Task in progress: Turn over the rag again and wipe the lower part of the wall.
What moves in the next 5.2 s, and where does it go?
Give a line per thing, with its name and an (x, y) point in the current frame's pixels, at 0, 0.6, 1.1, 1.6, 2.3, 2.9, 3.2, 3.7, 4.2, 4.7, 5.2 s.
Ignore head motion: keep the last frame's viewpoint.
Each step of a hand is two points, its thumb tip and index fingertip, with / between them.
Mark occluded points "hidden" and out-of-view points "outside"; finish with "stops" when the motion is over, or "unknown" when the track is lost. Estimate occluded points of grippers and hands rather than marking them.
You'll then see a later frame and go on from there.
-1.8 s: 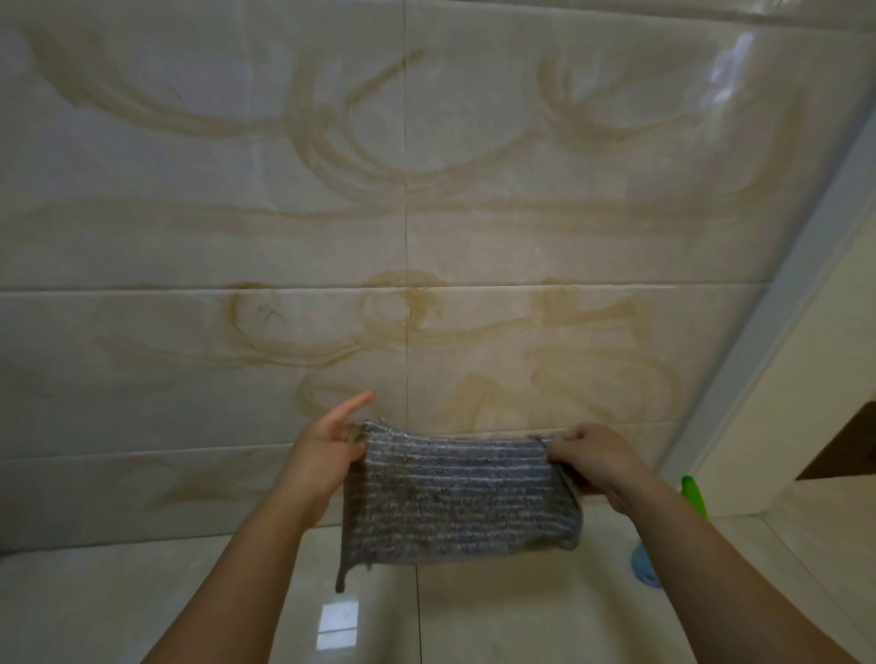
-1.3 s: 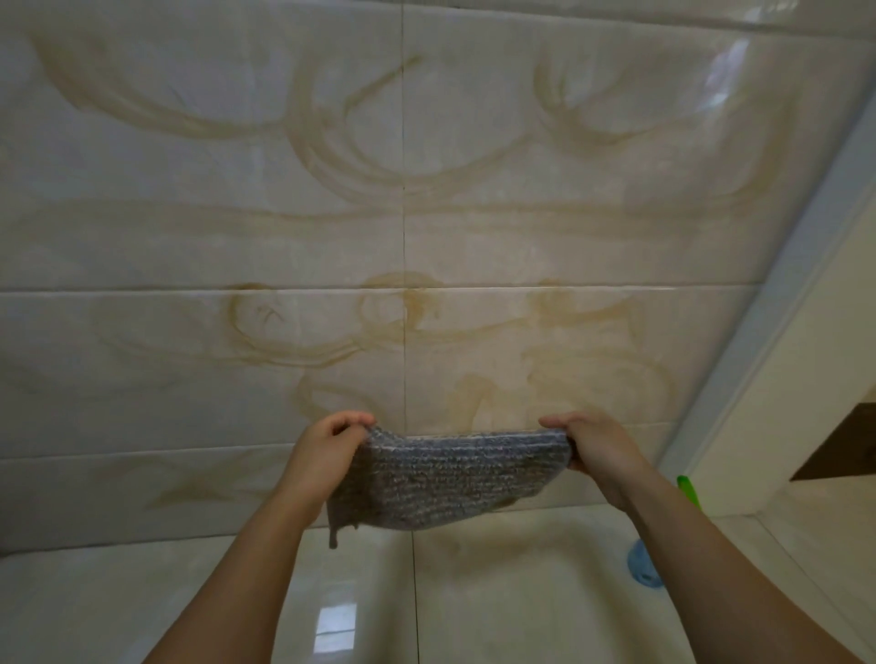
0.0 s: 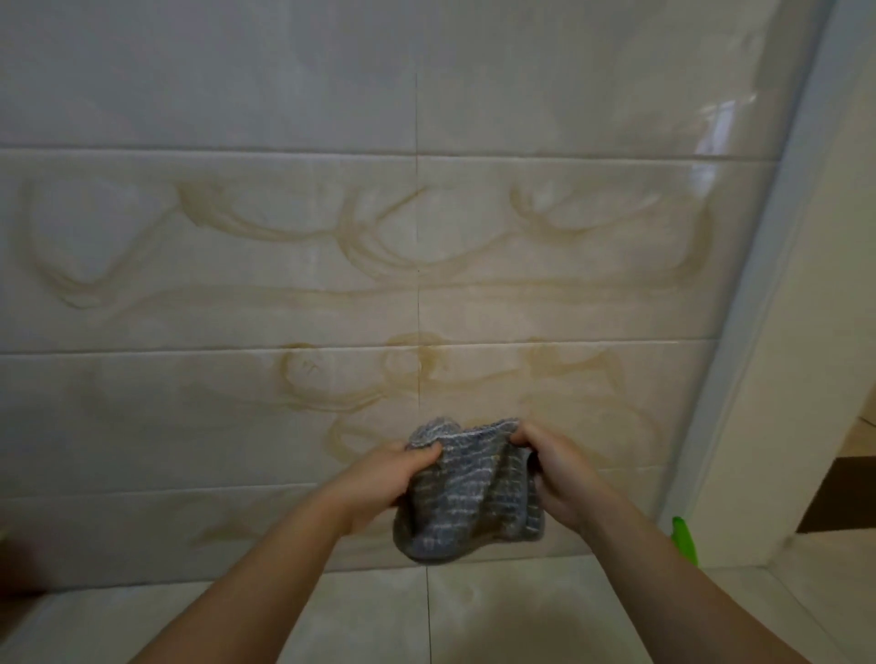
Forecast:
gray striped rag: (468, 490) (494, 379) (555, 168) (452, 219) (493, 232) (546, 207) (568, 209) (607, 220) (612, 228) (660, 238) (720, 236)
left hand: (443, 447)/(450, 458) (490, 318)/(488, 325) (426, 200)/(434, 170) (370, 183)/(398, 149) (361, 199)/(395, 151) (430, 240)/(430, 172) (427, 248)/(430, 174) (428, 251)/(432, 176) (482, 263)/(497, 194) (506, 257)/(530, 189) (506, 258)/(531, 190)
right hand: (506, 438)/(503, 441) (511, 353)/(500, 356) (506, 182)/(512, 168) (419, 243)/(418, 204) (458, 239)/(462, 192) (505, 231)/(521, 183) (522, 218)/(546, 173) (552, 230)/(580, 190) (568, 231)/(597, 195) (625, 224)/(657, 194) (693, 217)/(730, 191)

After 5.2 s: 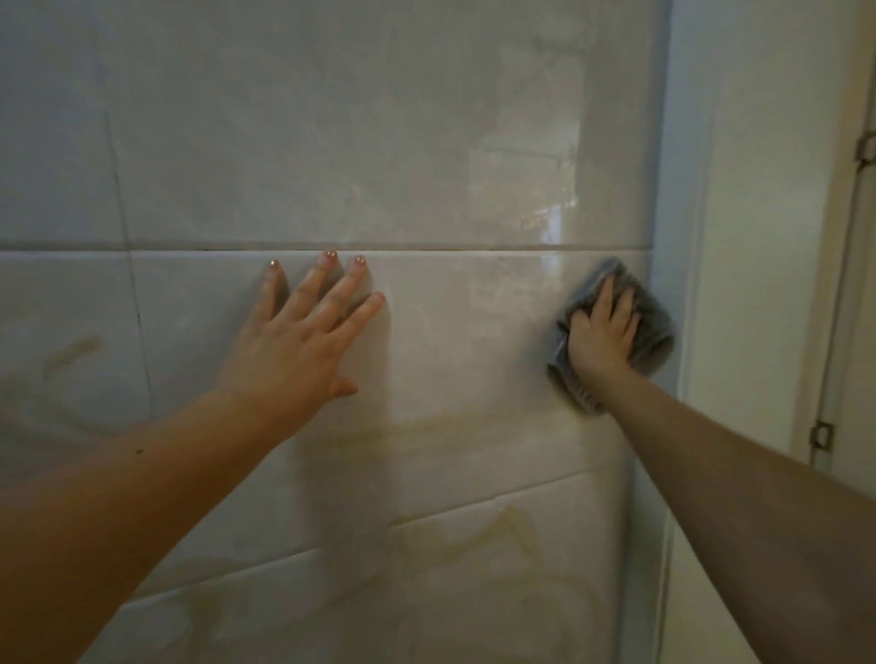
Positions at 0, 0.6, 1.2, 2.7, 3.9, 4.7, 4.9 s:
gray striped rag: (610, 334) (538, 423) (424, 474) (232, 539) (596, 447) (281, 478) (219, 498)
left hand: (338, 395)/(360, 293) (277, 402)/(293, 343) (144, 440)/(167, 374) (12, 550)/(36, 470) (300, 505)/(322, 447) outside outside
right hand: (576, 312)/(609, 280) (495, 420)/(525, 394) (370, 485)/(398, 432) (177, 589)/(142, 537) (564, 443)/(595, 415) (202, 521)/(218, 437) (139, 530)/(168, 441)

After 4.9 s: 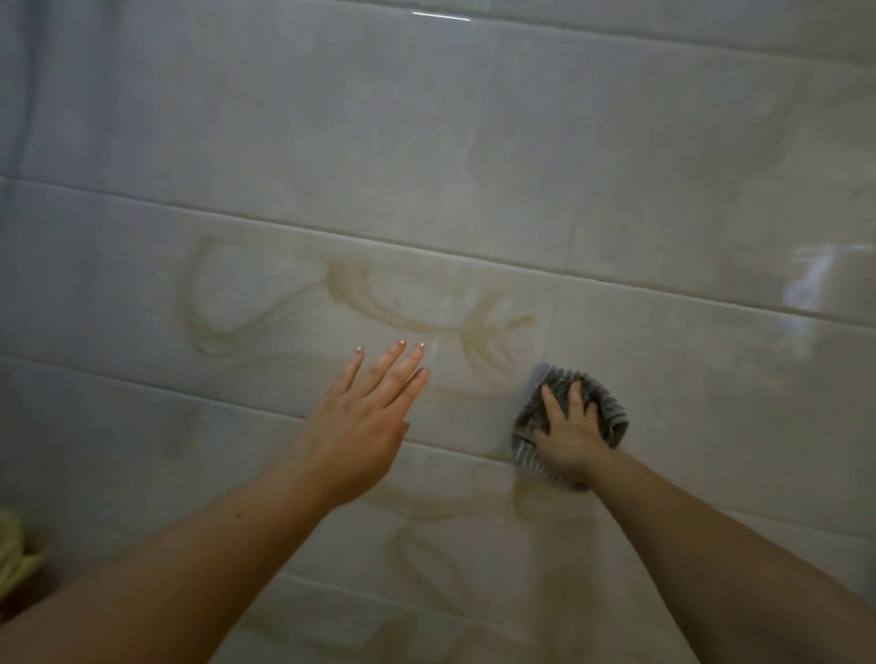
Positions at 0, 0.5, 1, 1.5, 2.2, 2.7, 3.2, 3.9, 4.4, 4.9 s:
gray striped rag: (569, 423) (529, 339) (477, 314) (395, 283) (405, 293) (468, 336) (515, 349) (490, 417) (428, 341) (350, 313)
left hand: (400, 417)/(413, 366) (371, 355)/(380, 315) (323, 271)/(334, 237) (276, 260)/(290, 228) (312, 274)/(324, 239) (361, 289)/(373, 252) (357, 291)/(369, 253) (323, 334)/(336, 297) (295, 338)/(305, 298) (226, 338)/(231, 298)
right hand: (531, 423)/(541, 382) (493, 340)/(501, 308) (444, 315)/(447, 271) (367, 287)/(367, 245) (373, 304)/(373, 264) (433, 335)/(439, 295) (481, 346)/(499, 309) (458, 409)/(474, 380) (390, 345)/(392, 309) (319, 315)/(317, 279)

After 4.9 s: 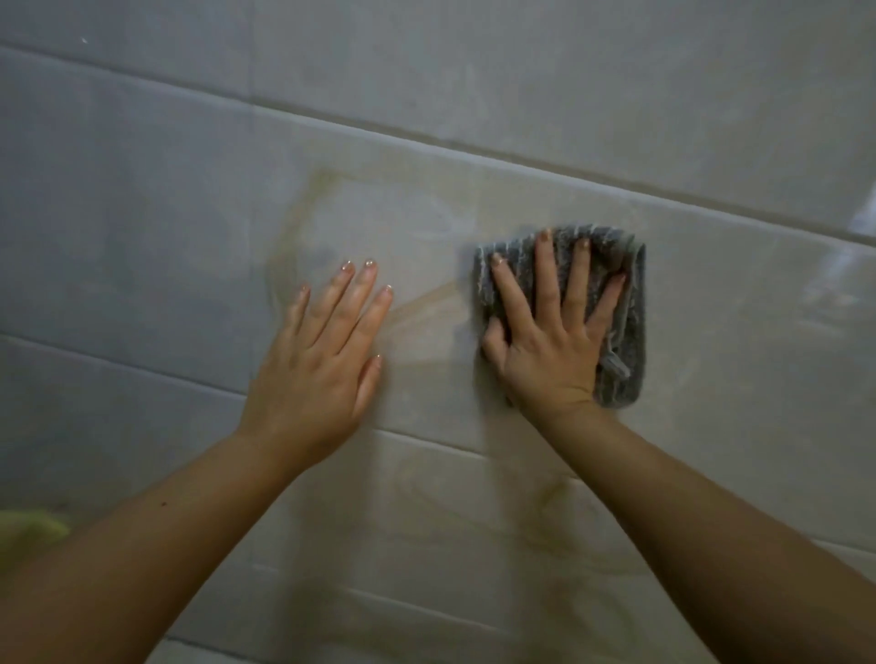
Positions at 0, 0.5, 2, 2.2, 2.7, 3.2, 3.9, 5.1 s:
gray striped rag: (563, 314) (506, 264) (358, 328) (364, 206) (323, 367) (377, 387) (346, 464) (326, 512)
left hand: (369, 349)/(373, 283) (281, 340)/(277, 272) (203, 371)/(206, 311) (206, 361)/(205, 302) (219, 414)/(219, 358) (247, 412)/(243, 359) (254, 512)/(223, 472) (191, 518)/(159, 482)
right hand: (501, 309)/(505, 253) (434, 276)/(427, 216) (326, 368)/(282, 325) (313, 234)/(292, 170) (287, 403)/(251, 362) (335, 406)/(316, 362) (322, 487)/(283, 460) (314, 537)/(271, 515)

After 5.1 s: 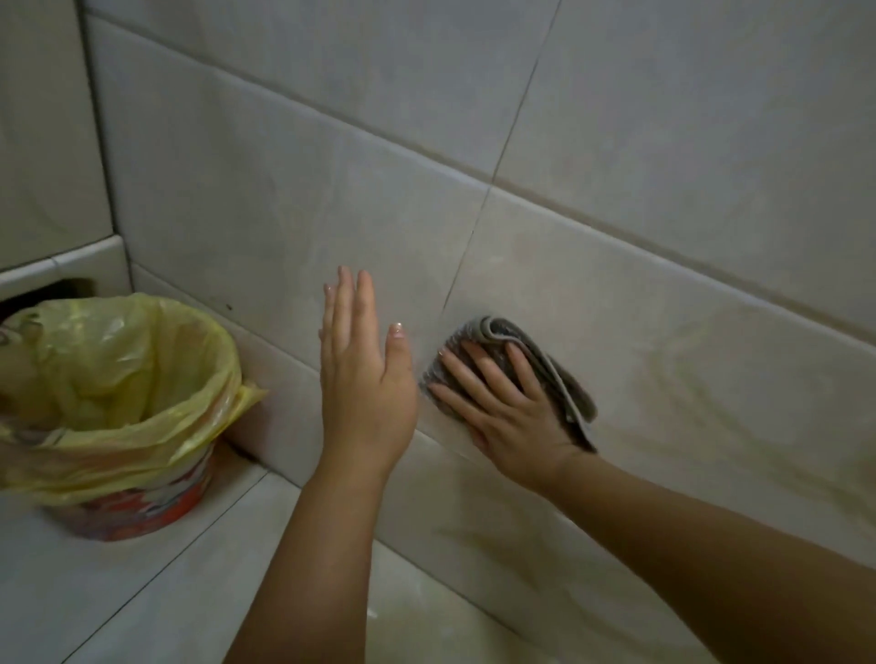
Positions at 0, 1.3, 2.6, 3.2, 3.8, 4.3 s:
gray striped rag: (509, 385) (510, 401) (691, 450) outside outside outside
left hand: (388, 322)/(357, 269) (421, 362)/(394, 307) (501, 382)/(472, 327) (690, 388)/(644, 302) (723, 438)/(679, 345) (676, 426)/(641, 340)
right hand: (485, 412)/(447, 368) (482, 425)/(443, 387) (633, 439)/(631, 391) (826, 443)/outside outside outside

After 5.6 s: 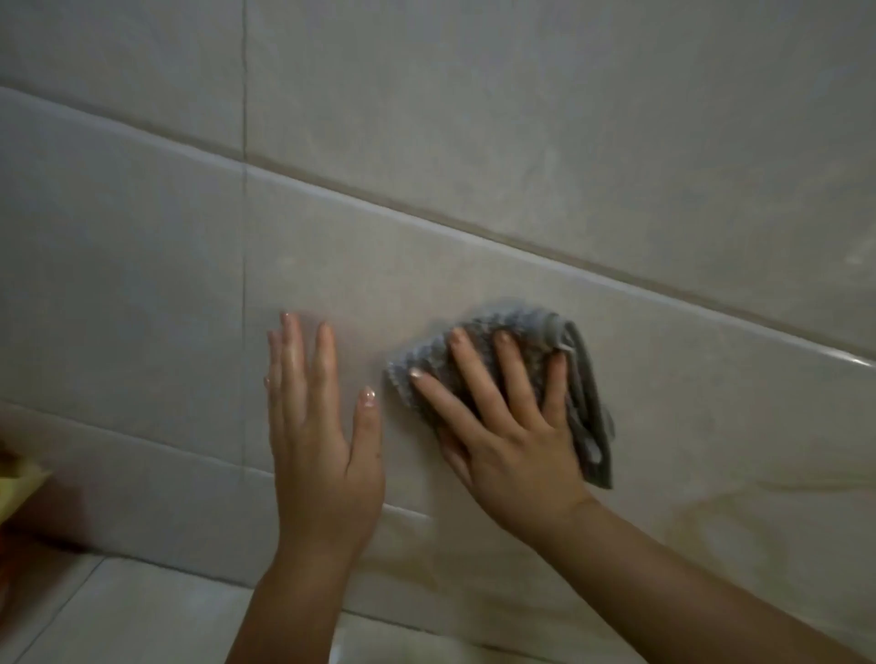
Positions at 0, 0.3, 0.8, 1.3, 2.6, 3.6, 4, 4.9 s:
gray striped rag: (509, 392) (619, 371) (743, 473) (787, 526) outside (766, 562) (735, 564) (594, 507)
left hand: (365, 389)/(321, 322) (389, 388)/(345, 318) (537, 392)/(498, 313) (606, 448)/(582, 362) (745, 500)/(742, 411) (593, 483)/(575, 401) (561, 495)/(550, 414) (543, 526)/(534, 447)
right hand: (441, 409)/(423, 351) (528, 380)/(537, 318) (682, 476)/(680, 431) (710, 521)/(737, 474) (845, 430)/outside (689, 537)/(715, 492) (674, 562)/(685, 518) (545, 522)/(537, 474)

